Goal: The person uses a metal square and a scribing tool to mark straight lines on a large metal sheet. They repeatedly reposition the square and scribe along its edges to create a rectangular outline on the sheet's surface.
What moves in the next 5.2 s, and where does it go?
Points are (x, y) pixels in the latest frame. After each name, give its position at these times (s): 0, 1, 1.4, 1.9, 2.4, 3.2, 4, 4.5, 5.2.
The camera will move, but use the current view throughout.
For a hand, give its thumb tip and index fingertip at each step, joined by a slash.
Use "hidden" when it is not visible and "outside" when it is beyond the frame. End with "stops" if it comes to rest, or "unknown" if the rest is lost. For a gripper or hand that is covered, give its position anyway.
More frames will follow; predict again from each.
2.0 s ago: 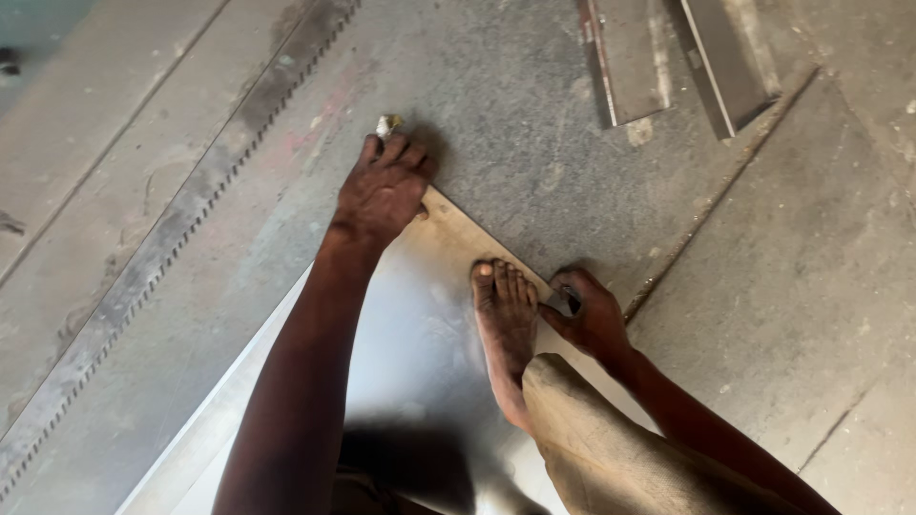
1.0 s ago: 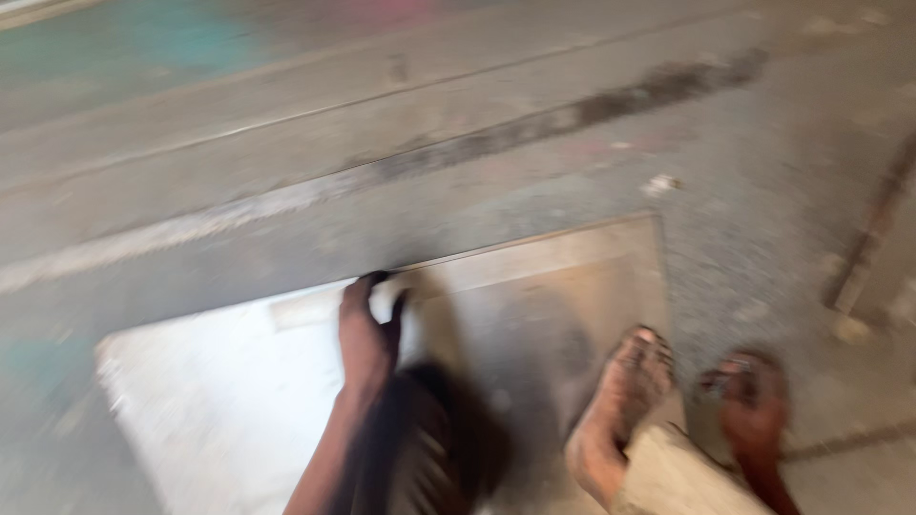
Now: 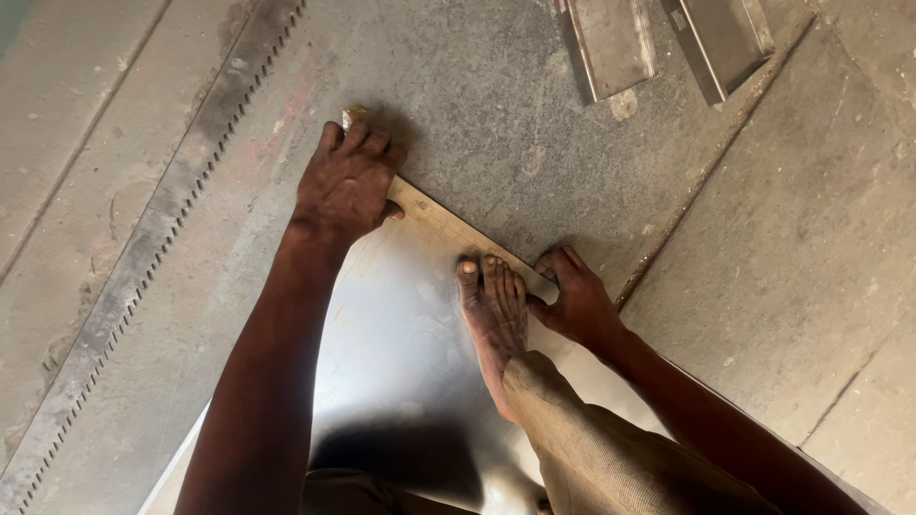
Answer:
L-shaped metal square: (437, 222) (238, 338) (208, 358) (192, 406) (200, 369) (185, 430) (274, 341) (313, 312) (321, 326)
small dark scribing tool: (550, 272) (400, 234) (40, 472) outside (257, 205) outside (585, 253) (579, 274) (597, 283)
left hand: (400, 223)/(393, 154) (149, 502)/outside (140, 475)/outside (119, 498)/outside (132, 493)/outside (129, 483)/outside (252, 379)/(227, 356) (459, 145)/(466, 140) (464, 145)/(463, 131)
right hand: (530, 303)/(541, 268) (400, 230)/(398, 215) (41, 469)/(40, 457) outside (293, 184)/(258, 216) (64, 512)/outside (574, 261)/(568, 231) (550, 287)/(567, 260) (561, 295)/(580, 266)

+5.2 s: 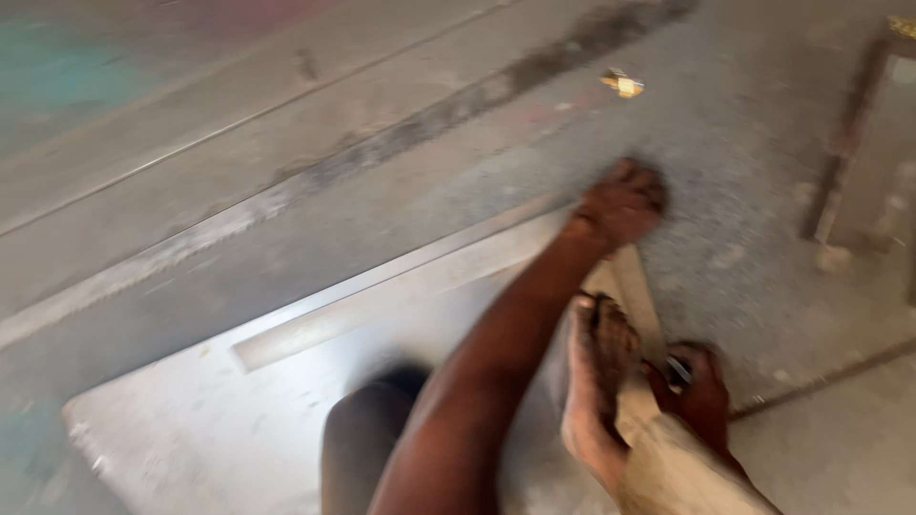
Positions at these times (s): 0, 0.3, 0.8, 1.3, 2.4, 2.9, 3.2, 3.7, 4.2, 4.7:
L-shaped metal square: (429, 282) (393, 298) (398, 290) (444, 274) (406, 311) (437, 295) (400, 294) (330, 332) (343, 325) (350, 331)
small dark scribing tool: (678, 370) (679, 363) (672, 365) (694, 371) (698, 380) (678, 309) (405, 288) (176, 364) (428, 258) (517, 254)
left hand: (628, 210)/(635, 200) (584, 251)/(612, 195) (588, 250)/(632, 184) (638, 198)/(649, 187) (613, 254)/(642, 199) (316, 349)/(248, 360) (285, 351)/(209, 395) (259, 357)/(179, 400) (254, 358)/(168, 407) (257, 362)/(169, 408)
right hand: (642, 364)/(669, 350) (641, 364)/(672, 349) (635, 362)/(664, 351) (654, 368)/(684, 362) (668, 378)/(689, 364) (677, 325)/(677, 303) (456, 299)/(409, 281) (213, 363)/(184, 359) (483, 255)/(429, 266) (527, 273)/(530, 245)

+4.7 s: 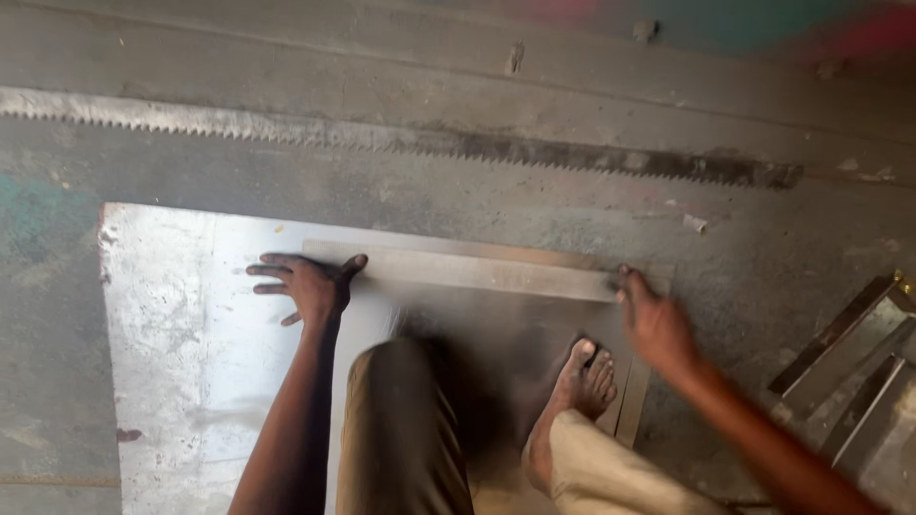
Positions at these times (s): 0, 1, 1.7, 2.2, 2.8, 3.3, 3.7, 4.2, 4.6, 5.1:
L-shaped metal square: (487, 273) (540, 252) stops
small dark scribing tool: (621, 283) (737, 167) (840, 176) (755, 204) (753, 208) (764, 192) (765, 187) (575, 80) (331, 17) (347, 45)
long toothed saw blade: (386, 139) (342, 94) (403, 184) (371, 185) (406, 203) (438, 205) (412, 186) (373, 162) (335, 143) (325, 132)
left hand: (369, 262)/(260, 260) (183, 128)/(149, 76) (404, 152)/(368, 151) (290, 144)/(218, 174) (284, 142)/(217, 167) (284, 150)/(240, 179) (293, 141)/(230, 169) (303, 117)/(240, 130) (292, 122)/(227, 134) (286, 119)/(224, 134)
right hand: (626, 300)/(632, 282) (722, 154)/(748, 164) (815, 160)/(819, 171) (717, 200)/(760, 178) (725, 200)/(762, 167) (733, 182)/(770, 149) (734, 184)/(772, 151) (583, 110)/(575, 99) (334, 37)/(336, 23) (355, 42)/(344, 35)

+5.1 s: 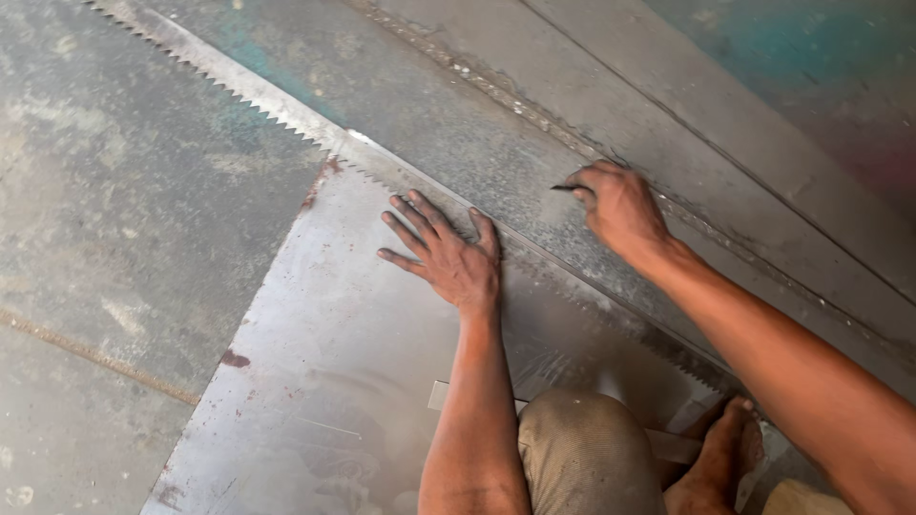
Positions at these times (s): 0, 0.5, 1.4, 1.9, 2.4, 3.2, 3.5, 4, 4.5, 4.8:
small dark scribing tool: (567, 187) (392, 138) (711, 348) (696, 382) (692, 399) (692, 395) (687, 394) (701, 318) (461, 163) (334, 129)
long toothed saw blade: (437, 197) (418, 182) (497, 238) (563, 266) (690, 329) (684, 323) (681, 325) (597, 276) (431, 207) (372, 184)
left hand: (472, 212)/(408, 193) (475, 220)/(427, 198) (457, 198)/(398, 180) (452, 207)/(393, 186) (434, 208)/(373, 188) (412, 202)/(369, 189) (417, 210)/(375, 197) (477, 222)/(419, 198) (460, 216)/(399, 190) (444, 217)/(393, 189)
right hand: (577, 190)/(569, 178) (414, 138)/(395, 126) (702, 354)/(724, 332) (681, 366)/(706, 357) (685, 384)/(713, 370) (683, 382)/(710, 370) (681, 380)/(706, 369) (707, 330)/(708, 307) (477, 179)/(468, 160) (363, 133)/(336, 123)

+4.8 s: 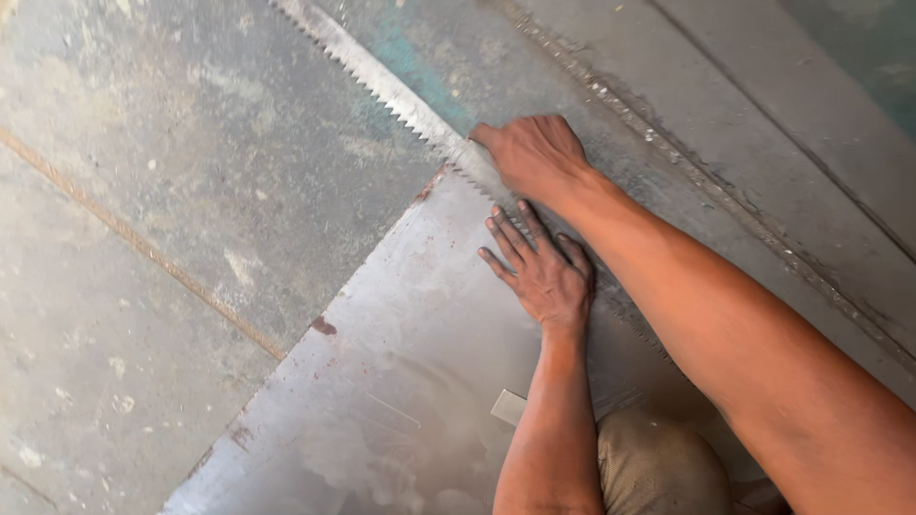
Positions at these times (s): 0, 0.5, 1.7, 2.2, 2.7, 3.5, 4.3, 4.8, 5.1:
L-shaped metal square: (510, 408) (510, 408) (510, 408) (673, 486) (696, 492) (386, 426) (389, 394) (351, 429) (351, 429)
small dark scribing tool: (474, 139) (791, 436) outside outside outside (496, 357) (523, 392) (457, 355) (453, 352)
long toothed saw blade: (515, 200) (530, 244) (650, 208) stops
left hand: (560, 236)/(517, 202) (539, 241)/(500, 209) outside/(624, 474) (551, 492)/(557, 455) outside (332, 505)/(306, 493) (326, 500)/(298, 482) (320, 508)/(294, 492) (324, 511)/(298, 496)
right hand: (502, 147)/(476, 133) (800, 443)/(763, 399) outside outside outside (498, 365)/(494, 347) (524, 395)/(508, 376) (458, 363)/(448, 349) (458, 361)/(446, 350)

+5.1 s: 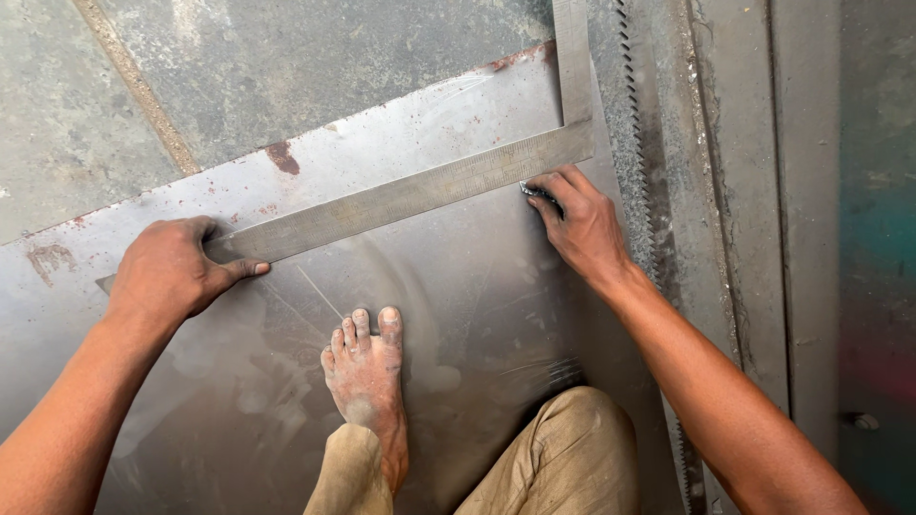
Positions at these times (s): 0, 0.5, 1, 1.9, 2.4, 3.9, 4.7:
L-shaped metal square: (394, 200) (391, 202) (395, 200) (399, 201) (399, 200) (368, 192) (363, 201)
small dark scribing tool: (535, 190) (538, 192) (549, 262) (537, 190) (536, 180) (476, 200) (371, 239)
left hand: (263, 271)/(218, 242) (265, 273)/(219, 243) (264, 278)/(221, 248) (268, 276)/(226, 248) (271, 274)/(225, 252) (209, 274)/(165, 240) (212, 279)/(161, 253)
right hand: (533, 201)/(532, 184) (533, 199)/(532, 185) (573, 271)/(563, 270) (537, 197)/(537, 185) (548, 193)/(540, 191) (476, 211)/(481, 183) (368, 247)/(365, 233)

